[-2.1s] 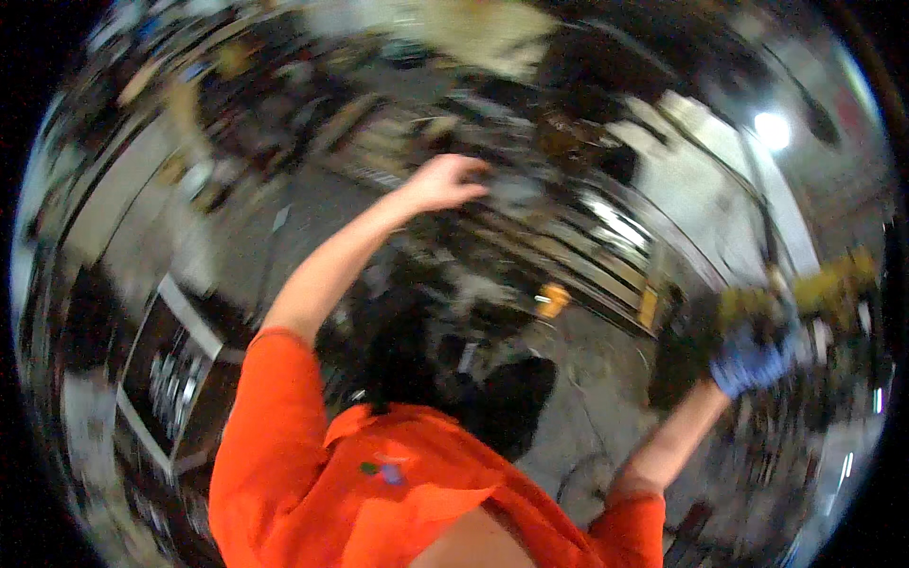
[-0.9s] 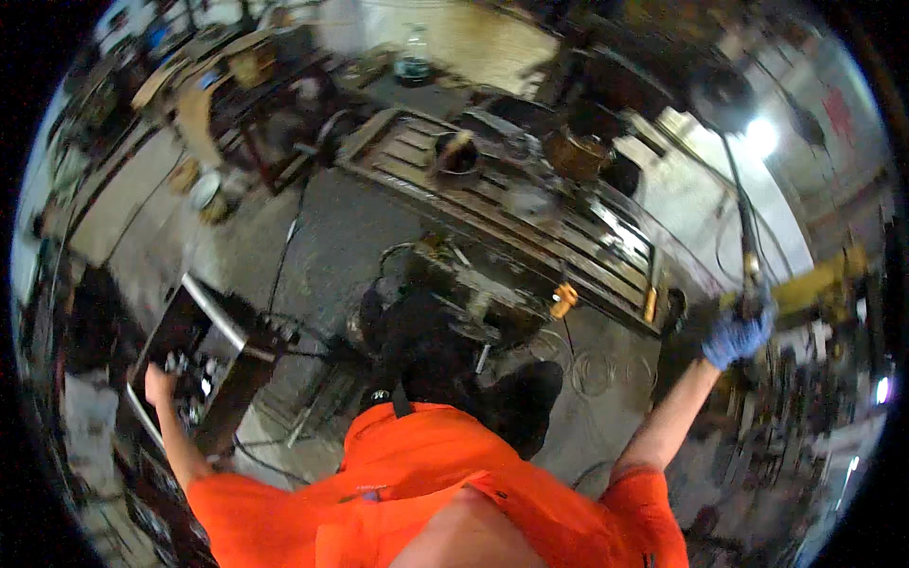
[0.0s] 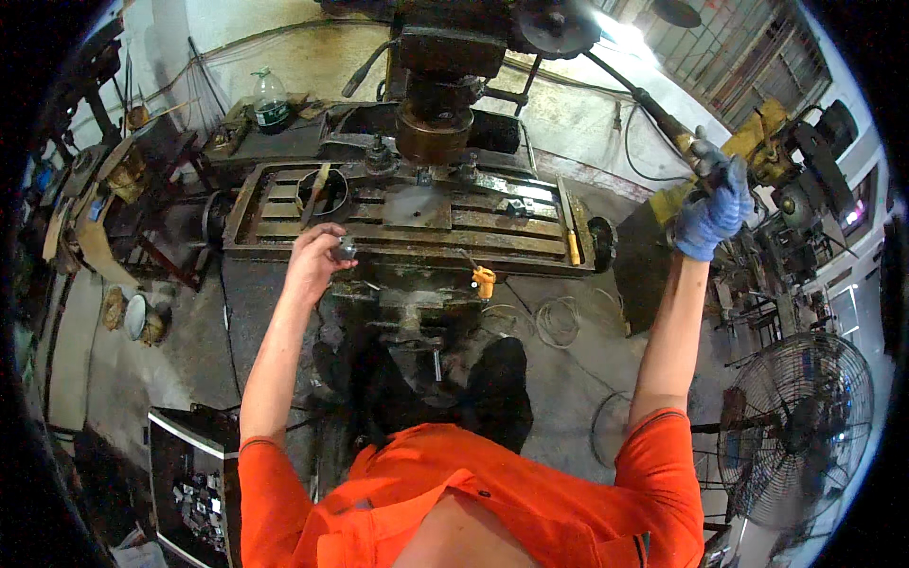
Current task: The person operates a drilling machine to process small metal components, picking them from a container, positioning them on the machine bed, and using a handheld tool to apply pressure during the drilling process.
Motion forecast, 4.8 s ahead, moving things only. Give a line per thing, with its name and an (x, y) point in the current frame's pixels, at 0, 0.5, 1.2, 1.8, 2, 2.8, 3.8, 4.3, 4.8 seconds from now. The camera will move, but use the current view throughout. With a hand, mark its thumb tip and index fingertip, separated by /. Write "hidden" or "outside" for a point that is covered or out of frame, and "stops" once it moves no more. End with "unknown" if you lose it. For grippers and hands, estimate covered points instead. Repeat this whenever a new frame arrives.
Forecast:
long machine feed lever: (668, 125) (715, 62) (724, 96) (728, 123) (728, 123) (728, 123) (666, 137) (658, 133) (659, 126)
yellow air blow gun: (483, 280) (483, 280) (515, 254) (453, 213) (461, 271) (482, 277) stops
small metal block: (344, 250) (358, 250) (358, 265) (374, 256) (392, 218) (417, 184) (421, 178) hidden hidden
left hand: (332, 238)/(339, 231) (352, 251)/(358, 235) (359, 272)/(361, 250) (382, 263)/(386, 244) (392, 226)/(400, 209) (417, 192)/(417, 184) (421, 183)/(406, 182) (347, 189)/(332, 166) (304, 206)/(302, 199)
right hand: (735, 164)/(713, 152) (752, 110)/(758, 90) (494, 277)/(511, 261) (464, 238)/(470, 238) (471, 290)/(487, 288) (489, 290)/(498, 284) (738, 197)/(714, 184) (725, 203)/(696, 203) (731, 193)/(702, 181)

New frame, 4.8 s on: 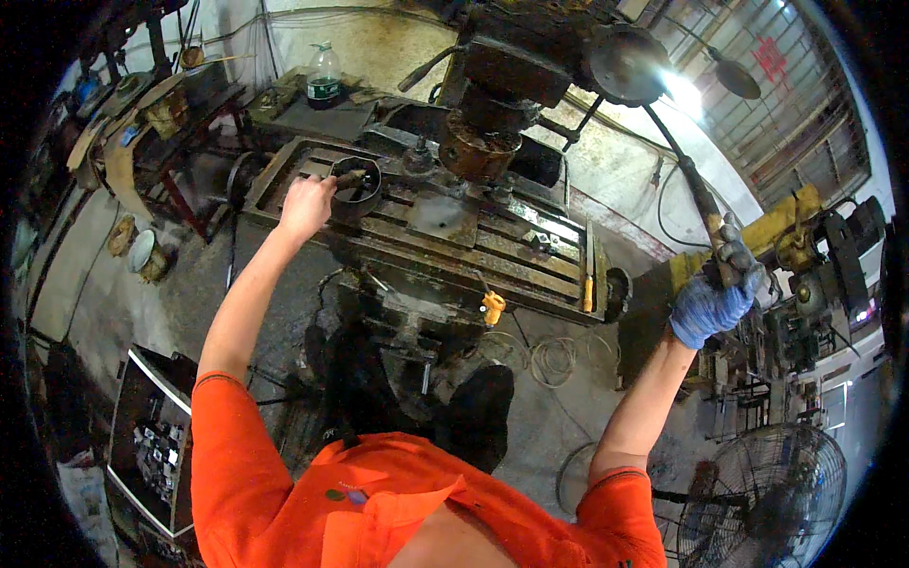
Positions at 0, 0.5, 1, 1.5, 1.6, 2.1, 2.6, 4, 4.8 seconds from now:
long machine feed lever: (699, 190) (697, 188) (697, 185) (687, 190) (684, 190) (673, 196) (665, 195) (719, 171) (763, 124)
wooden-handled oil brush: (342, 179) (329, 189) (384, 195) (435, 191) (434, 192) (344, 167) (345, 180) stops
left hand: (330, 189)/(330, 181) (312, 194)/(312, 189) (356, 193)/(361, 197) (428, 193)/(427, 191) (425, 195)/(424, 193) (334, 183)/(332, 173) (296, 194)/(290, 190) (148, 429)/(147, 426) (106, 379)/(111, 374)
right hand: (757, 274)/(732, 257) (757, 274)/(729, 257) (754, 267)/(728, 257) (738, 279)/(710, 269) (732, 278)/(705, 269) (719, 286)/(690, 294) (701, 288)/(680, 284) (793, 246)/(776, 235) (500, 319)/(500, 318)

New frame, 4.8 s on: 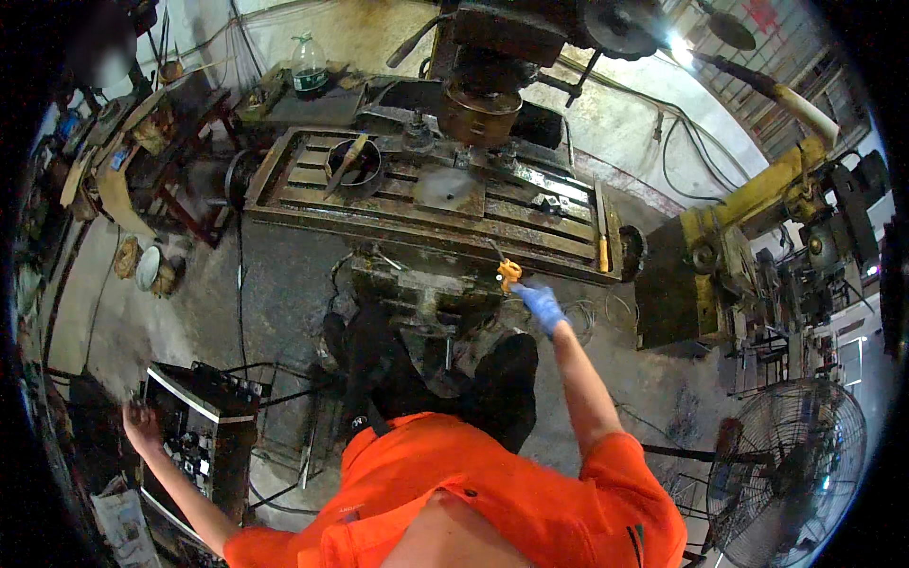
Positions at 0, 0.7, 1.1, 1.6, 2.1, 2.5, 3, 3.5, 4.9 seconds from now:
long machine feed lever: (763, 85) (763, 85) (763, 85) (763, 85) (763, 85) (763, 85) (763, 85) (714, 148) (707, 163)
yellow air blow gun: (508, 273) (496, 224) (489, 204) (510, 286) (519, 259) (511, 274) stops
small metal block: (136, 402) (182, 312) (242, 294) (440, 212) (452, 173) (464, 160) (448, 155) (464, 160) hidden
left hand: (128, 396)/(132, 391) (179, 311)/(176, 302) (237, 288)/(239, 286) (439, 208)/(436, 206) (445, 182)/(446, 172) (461, 171)/(458, 160) (456, 167)/(446, 154) (461, 166)/(449, 158) (202, 292)/(199, 270)
right hand: (520, 288)/(520, 286) (498, 243)/(517, 246) (498, 224)/(509, 228) (509, 308)/(531, 311) (510, 273)/(516, 264) (542, 307)/(548, 300) (819, 157)/(814, 128) (784, 238)/(758, 215) (721, 225)/(722, 213)

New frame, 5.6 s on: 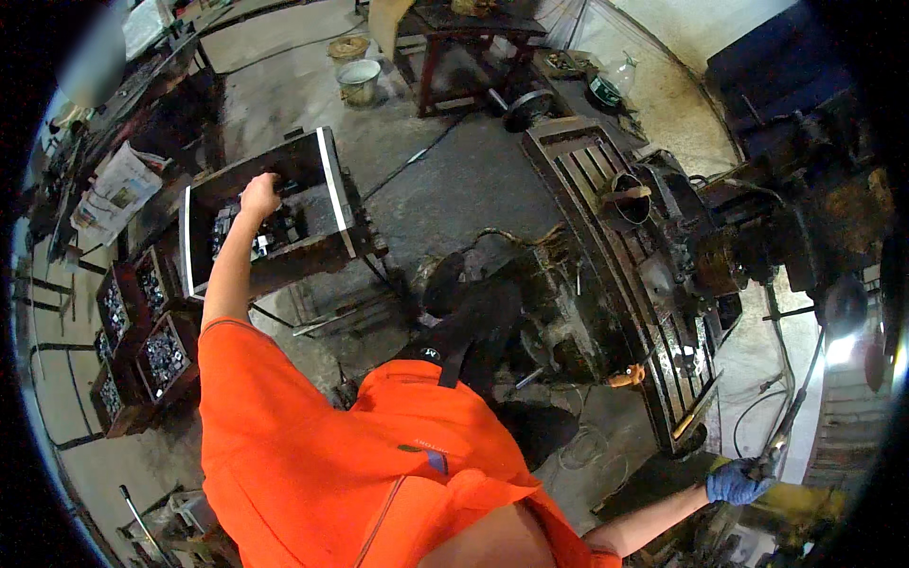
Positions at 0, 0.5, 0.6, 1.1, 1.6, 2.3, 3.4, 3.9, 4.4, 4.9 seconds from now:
long machine feed lever: (788, 417) (797, 418) (798, 415) (807, 424) (862, 422) hidden hidden hidden hidden hidden
yellow air blow gun: (628, 376) (628, 376) (628, 376) (628, 376) (628, 376) (634, 372) (619, 377) (657, 366) (630, 374) (630, 374)
small metal block: hidden hidden hidden (307, 99) (492, 119) (482, 133) (605, 289) (662, 278) (673, 271) (670, 259)
left hand: (271, 194)/(276, 178) (291, 184)/(290, 184) (289, 180)/(287, 180) (300, 93)/(306, 91) (482, 109)/(489, 107) (477, 120)/(479, 116) (611, 284)/(610, 282) (656, 277)/(664, 272) (665, 277)/(671, 271) (668, 271)/(671, 257)
right hand: (768, 458)/(773, 462) (770, 469)/(777, 469) (773, 467)/(780, 470) (799, 484)/(802, 472) unknown

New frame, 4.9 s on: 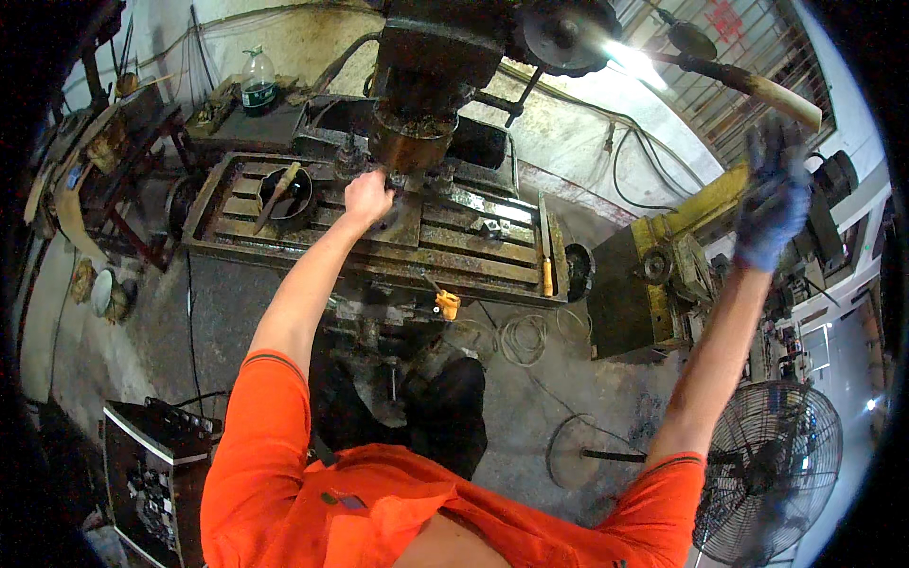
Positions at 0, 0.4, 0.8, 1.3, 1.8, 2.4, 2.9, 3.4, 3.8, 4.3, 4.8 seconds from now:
long machine feed lever: (737, 80) (685, 174) (670, 179) (656, 185) (644, 192) (668, 204) (661, 180) (721, 133) (760, 106) stops
yellow air blow gun: (447, 302) (447, 302) (447, 302) (447, 302) (447, 302) (447, 302) (447, 302) (447, 302) (447, 302) (451, 305) (433, 249)
small metal block: hidden hidden hidden hidden hidden hidden (130, 477) (102, 438) (79, 399) (213, 278) (227, 279)
left hand: (401, 191)/(393, 177) (401, 193)/(389, 186) (400, 191)/(388, 184) (357, 206)/(358, 190) (339, 202)/(340, 186) (165, 295)/(158, 266) (134, 476)/(125, 477) (132, 465)/(120, 461) (74, 398)/(82, 383) (197, 270)/(206, 263) (218, 282)/(221, 268)
right hand: (801, 176)/(792, 145) (760, 262)/(733, 251) (727, 269)/(701, 273) (705, 276)/(677, 273) (680, 283)/(653, 267) (692, 276)/(697, 252) (718, 242)/(723, 212) (783, 182)/(795, 166) (650, 260)/(647, 246) (439, 315)/(450, 308) (441, 273)/(456, 270)

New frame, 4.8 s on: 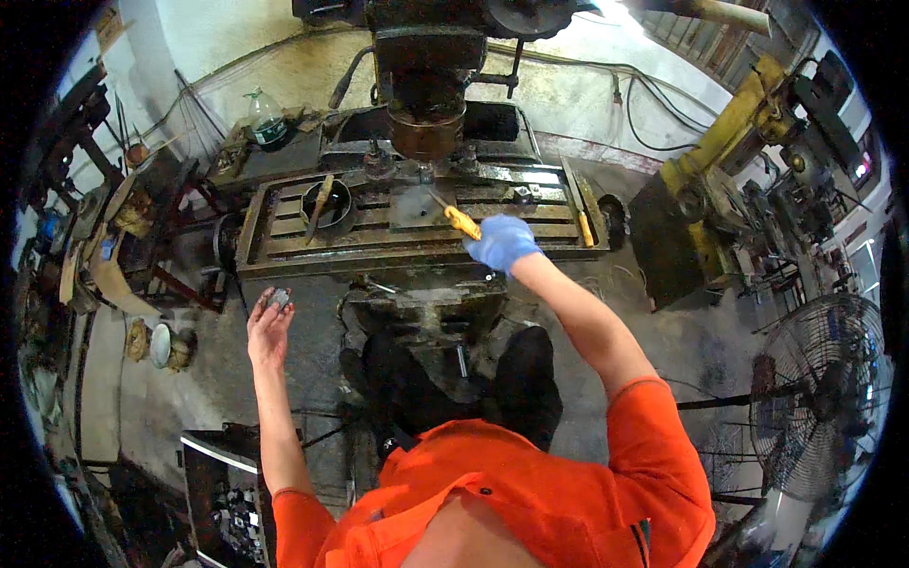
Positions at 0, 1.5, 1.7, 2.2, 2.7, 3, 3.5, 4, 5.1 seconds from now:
long machine feed lever: (702, 9) (702, 9) (702, 9) (682, 33) (634, 93) (634, 93) (639, 95) (633, 99) (627, 111)
yellow air blow gun: (462, 222) (497, 271) stops
wooden-handled oil brush: (318, 207) (318, 207) (318, 207) (318, 207) (318, 207) (325, 193) (388, 186) (407, 183) (422, 194)
small metal block: (280, 298) (424, 175) (424, 173) (414, 174) (416, 175) hidden hidden hidden hidden
left hand: (272, 303)/(273, 290) (425, 190)/(420, 181) (426, 182)/(412, 173) (418, 184)/(408, 174) (415, 183)/(401, 173) (337, 205)/(321, 181) (372, 196)/(372, 194) (399, 189)/(397, 184) (407, 205)/(407, 198)
right hand: (475, 243)/(489, 239) (529, 287)/(535, 277) (585, 263)/(586, 256) (778, 72)/(757, 43) (717, 151)/(694, 141) (724, 166)/(694, 161) (721, 162)/(692, 148) (713, 170)/(683, 160) (691, 188)/(664, 177)

